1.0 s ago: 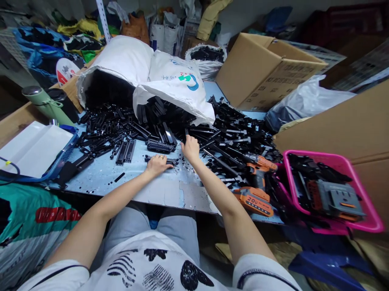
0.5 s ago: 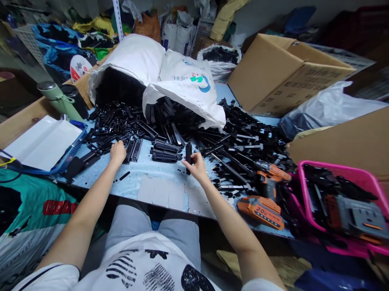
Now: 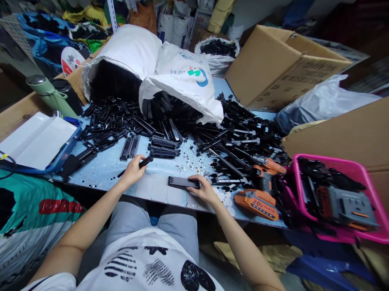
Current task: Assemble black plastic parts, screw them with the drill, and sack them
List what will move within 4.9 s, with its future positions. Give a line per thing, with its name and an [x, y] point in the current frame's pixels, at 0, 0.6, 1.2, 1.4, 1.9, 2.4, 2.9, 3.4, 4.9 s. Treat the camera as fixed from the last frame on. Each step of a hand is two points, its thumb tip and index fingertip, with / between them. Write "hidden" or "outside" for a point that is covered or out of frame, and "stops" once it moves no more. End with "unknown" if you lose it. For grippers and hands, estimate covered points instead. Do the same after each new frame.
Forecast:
black plastic channel piece: [184, 183] [176, 169] [181, 167] [179, 164] [177, 165] [167, 179] [162, 178] [160, 180] [167, 180]
narrow black plastic strip: [140, 166] [164, 168] [172, 166] [174, 163] [174, 163] hidden hidden hidden hidden
long black plastic arm: hidden hidden hidden hidden hidden [220, 136] [222, 140] [176, 197] [192, 191]
left hand: [147, 164]/[147, 158] [166, 170]/[169, 161] [171, 170]/[175, 160] [172, 169]/[175, 157] [169, 164]/[173, 155] [165, 178]/[174, 176] [160, 178]/[168, 173] [168, 183]/[173, 178] [186, 179]/[185, 169]
right hand: [184, 186]/[186, 176] [173, 173]/[171, 159] [176, 172]/[176, 155] [177, 169]/[177, 154] [172, 170]/[175, 154] [210, 140]/[221, 138] [216, 140]/[229, 139] [180, 200]/[183, 194] [183, 192]/[187, 188]

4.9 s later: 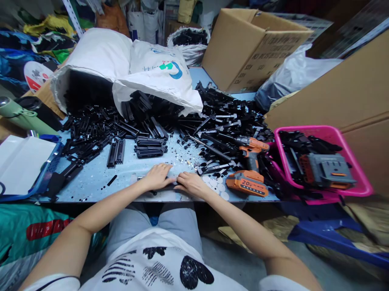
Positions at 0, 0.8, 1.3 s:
left hand: [174, 175]/[173, 165] [138, 173]/[142, 173] [143, 179]/[144, 179]
right hand: [174, 188]/[178, 183] [177, 152]/[176, 150] [170, 178]/[171, 177]

